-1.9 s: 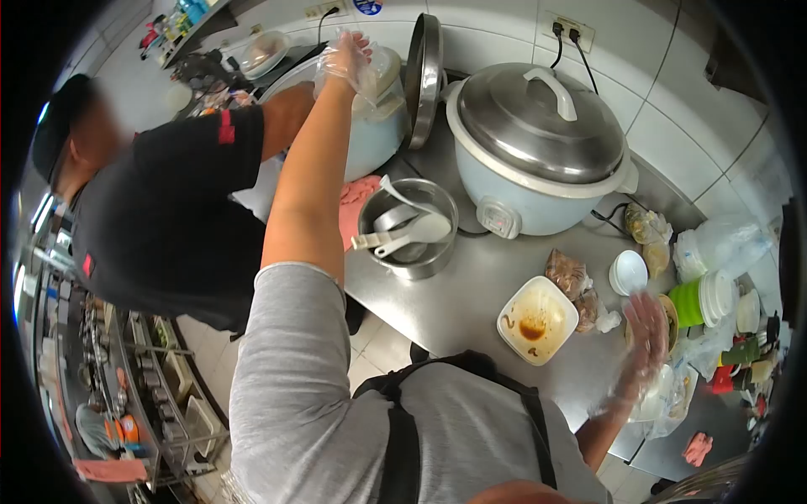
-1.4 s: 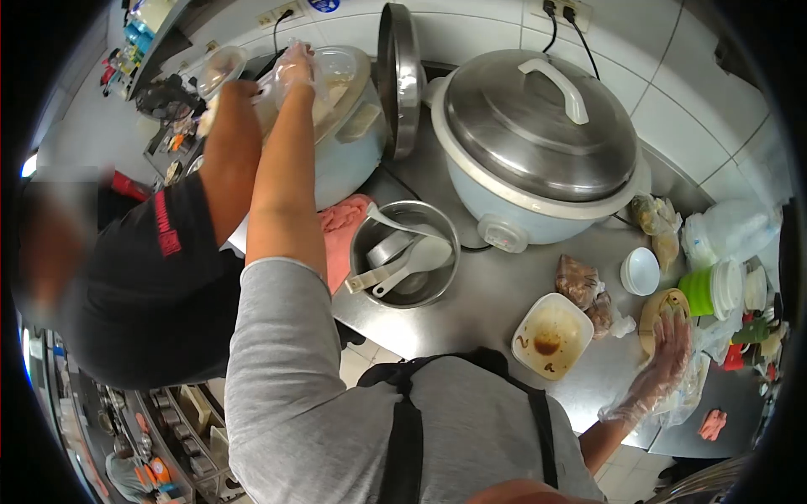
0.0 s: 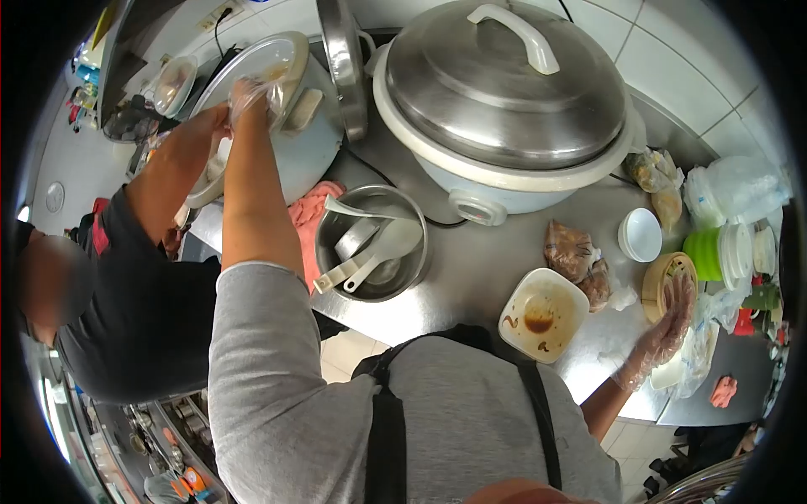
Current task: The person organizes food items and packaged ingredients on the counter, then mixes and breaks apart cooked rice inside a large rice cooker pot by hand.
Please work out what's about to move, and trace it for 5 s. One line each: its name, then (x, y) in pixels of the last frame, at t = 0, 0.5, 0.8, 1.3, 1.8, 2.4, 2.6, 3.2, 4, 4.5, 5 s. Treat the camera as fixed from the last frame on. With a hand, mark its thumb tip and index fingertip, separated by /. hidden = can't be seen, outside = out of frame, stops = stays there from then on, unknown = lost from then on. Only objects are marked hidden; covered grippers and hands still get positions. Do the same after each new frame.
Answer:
white square bowl with brown sauce residue: (543, 315) (543, 315) (543, 315) (543, 315) (543, 315) (543, 315) (543, 315) (543, 315) (553, 313) (575, 321) (575, 321)
wide tied bag of brown food: (569, 249) (569, 249) (569, 249) (569, 249) (569, 249) (569, 249) (569, 249) (602, 281) (604, 269) stops
narrow tied bag of brown food: (598, 286) (598, 286) (598, 286) (598, 286) (598, 287) (636, 327) hidden hidden (637, 328) stops
left hand: (254, 92)/(256, 93) (249, 87)/(253, 87) (245, 87)/(245, 87) (305, 52)/(308, 47) (422, 219)/(427, 204) (437, 285)/(436, 269) (464, 303)/(465, 286) (454, 328)/(454, 306) (526, 323)/(524, 307) (476, 307)/(478, 289) (500, 317)/(503, 300)
right hand: (675, 305)/(690, 281) (677, 315)/(692, 289) (678, 319)/(694, 296) (682, 324)/(695, 304) (624, 289)/(629, 274) (660, 318)/(665, 307) (631, 294)/(638, 274) (647, 304)/(646, 289) (676, 316)/(679, 308) (683, 350)/(687, 339) (616, 341)/(614, 333)

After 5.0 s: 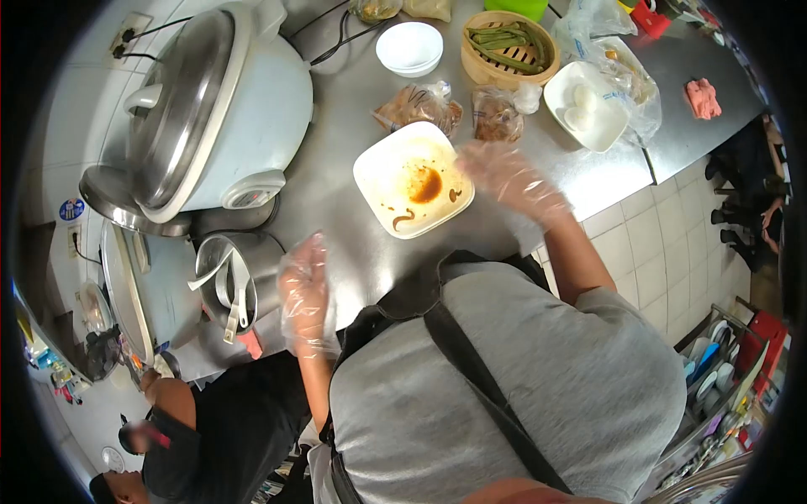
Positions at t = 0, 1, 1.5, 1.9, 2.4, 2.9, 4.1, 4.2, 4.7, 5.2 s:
white square bowl with brown sauce residue: (414, 179) (429, 175) (430, 175) (429, 175) (443, 181) (476, 217) (680, 150) (678, 140) (680, 105) (680, 105)
clean white square bowl: (585, 107) (585, 107) (585, 107) (585, 107) (576, 117) (493, 190) (692, 149) (690, 138) (690, 104) (690, 104)
pair of white eggs: (579, 107) (586, 85) (508, 63) (504, 54) stops
empty clear plastic bag with blue print: (590, 25) (590, 25) (590, 25) (590, 25) (590, 25) (590, 25) (590, 25) (590, 25) (597, 15) (713, 50)
left hand: (319, 250)/(314, 234) (402, 212)/(403, 201) (405, 213)/(406, 201) (404, 212)/(405, 201) (411, 209)/(415, 204) (428, 209)/(432, 203) (347, 216)/(355, 202) (344, 215)/(351, 203) (341, 220)/(343, 209) (339, 224)/(340, 214)
right hand: (471, 153)/(473, 147) (584, 80)/(574, 67) (509, 67)/(491, 48) (591, 43)/(580, 34) (599, 145)/(597, 142) (544, 195)/(552, 163) (685, 166)/(685, 172) (692, 155)/(687, 151) (595, 31)/(616, 16) (697, 71)/(705, 62)

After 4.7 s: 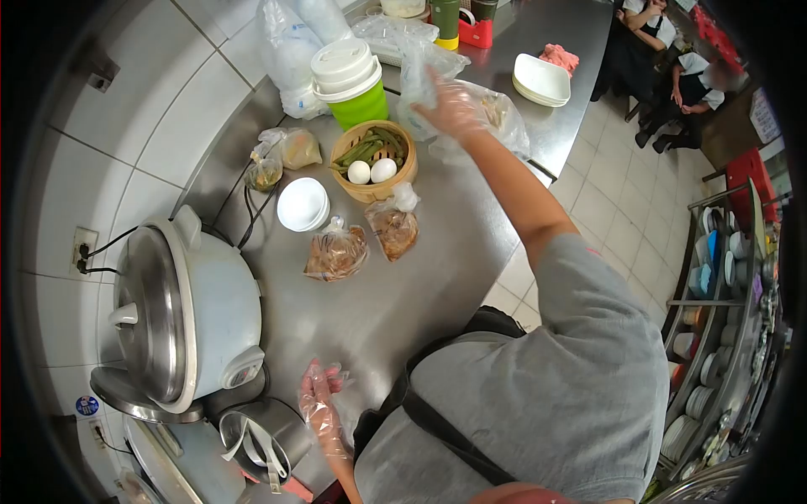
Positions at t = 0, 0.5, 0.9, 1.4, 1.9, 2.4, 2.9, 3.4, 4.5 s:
empty clear plastic bag with blue print: (426, 76) (531, 15) (554, 65) stops
clear plastic bag with yellow food: (493, 123) (493, 123) (493, 123) (467, 119) (459, 128) (464, 130) (466, 123) (448, 112) (470, 117)
white tray with yellow stains: (489, 113) (489, 113) (489, 113) (489, 113) (489, 113) (489, 113) (489, 113) hidden (498, 92)
left hand: (317, 368)/(315, 358) (318, 371)/(316, 362) (320, 365)/(317, 356) (323, 373)/(319, 363) (350, 312)/(346, 296) (471, 170)/(465, 162) (466, 163)/(463, 143) (459, 78)/(454, 75) (479, 106)/(466, 85)
right hand: (428, 96)/(437, 67) (529, 51)/(530, 36) (550, 66)/(558, 67) (492, 96)/(483, 82) (509, 109)/(486, 112) (500, 78)/(457, 61) (509, 122)/(489, 110) (493, 117)/(487, 114) (491, 99)/(478, 98)

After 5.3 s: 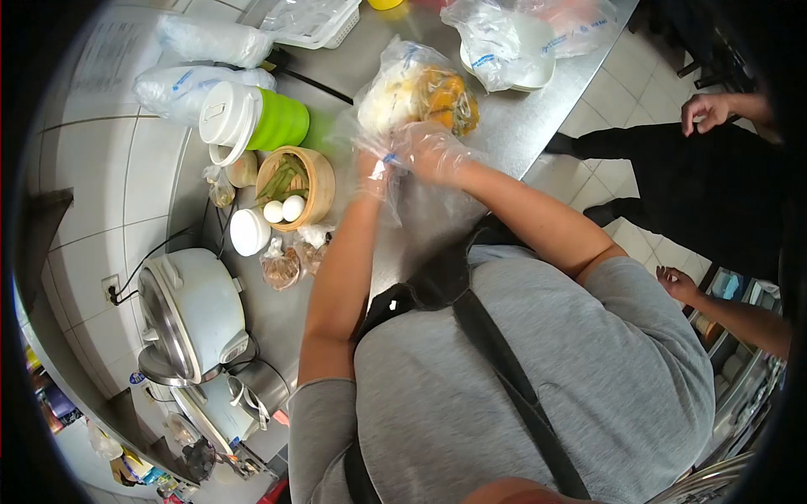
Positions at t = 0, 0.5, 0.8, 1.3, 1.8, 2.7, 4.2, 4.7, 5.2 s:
empty clear plastic bag with blue print: (523, 28) (523, 28) (523, 28) (501, 33) (563, 5) hidden hidden hidden hidden
clear plastic bag with yellow food: (420, 103) (438, 92) (439, 83) (383, 96) (383, 96) hidden hidden hidden hidden
white tray with yellow stains: (403, 96) (384, 84) (365, 82) (279, 17) (504, 44) (505, 43) hidden hidden hidden
white plastic rice paddle: hidden hidden hidden hidden hidden hidden (214, 414) (214, 414) (196, 421)
left hand: (385, 130)/(381, 121) (346, 74)/(342, 77) (333, 65)/(319, 71) (205, 66)/(216, 65) (471, 52)/(481, 54) (353, 86)/(346, 84) outside/(271, 502) (269, 477)/(267, 474) (255, 475)/(253, 473)
right hand: (394, 149)/(397, 142) (377, 107)/(378, 81) (394, 78)/(389, 52) (528, 64)/(521, 44) (608, 2)/outside (506, 81)/(488, 98) (238, 464)/(237, 461) (216, 411)/(207, 412) (198, 431)/(191, 425)

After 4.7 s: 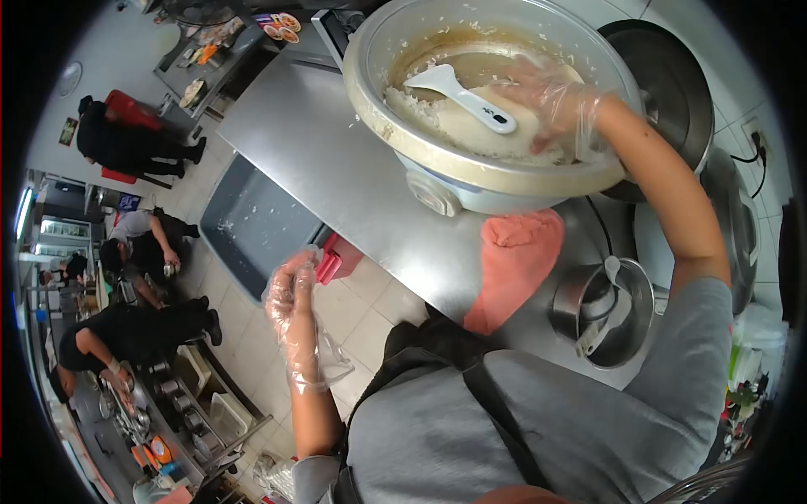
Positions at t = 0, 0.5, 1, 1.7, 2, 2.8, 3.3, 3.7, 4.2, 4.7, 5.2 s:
white plastic rice paddle: (459, 97) (481, 32) hidden hidden hidden hidden hidden hidden hidden hidden hidden
cooked white rice: (485, 126) (485, 126) (485, 126) (502, 135) (496, 116) (484, 94) (485, 106) (483, 100) (482, 108) (480, 115) (488, 109)
left hand: (306, 267)/(307, 255) (247, 170)/(253, 162) (412, 60)/(428, 34) (517, 106)/(532, 85) (522, 60)/(530, 51) (534, 29)/(539, 15) (531, 14)/(532, 7) (517, 11)/(518, 9) (521, 36)/(509, 31) (461, 92)/(484, 75) (512, 61)/(517, 32)
right hand: (531, 135)/(502, 82) (530, 62)/(523, 32) (650, 423)/(665, 396) (631, 142)/(642, 118) (537, 76)/(550, 41) (534, 5)/(524, 8) (542, 10)/(529, 10) outside/(524, 5) (513, 23)/(521, 35) (471, 96)/(483, 62) (507, 22)/(538, 17)

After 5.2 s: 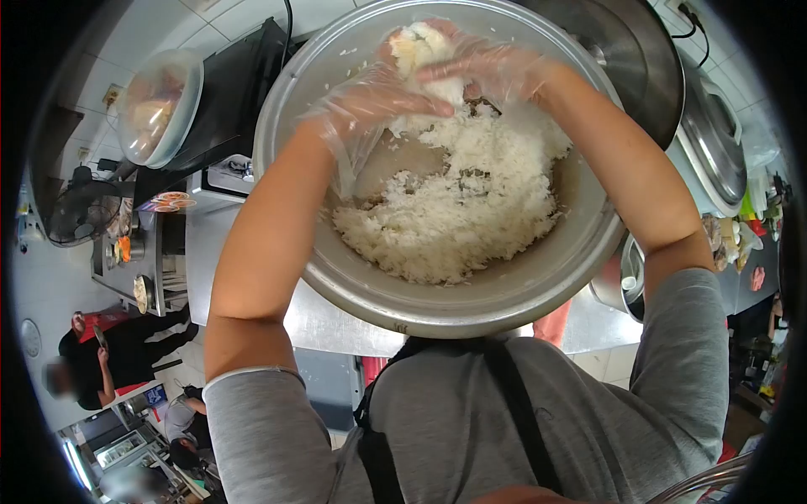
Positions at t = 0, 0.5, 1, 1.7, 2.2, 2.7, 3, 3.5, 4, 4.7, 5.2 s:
left hand: (448, 115)/(415, 57) (441, 77)/(431, 30) (410, 104)/(394, 78) (381, 189)/(372, 114) (453, 101)/(437, 41) (427, 39)/(419, 9) (388, 76)/(360, 44) (403, 76)/(381, 57) (446, 111)/(437, 79) (429, 44)/(387, 53) (408, 86)/(383, 64)
right hand: (415, 69)/(428, 23) (403, 59)/(412, 57) (411, 69)/(417, 57) (428, 125)/(435, 69) (426, 70)/(420, 67) (430, 41)/(438, 30) (429, 74)/(433, 41) (411, 75)/(414, 45) (420, 83)/(424, 86) (445, 64)/(443, 64) (450, 77)/(432, 60)

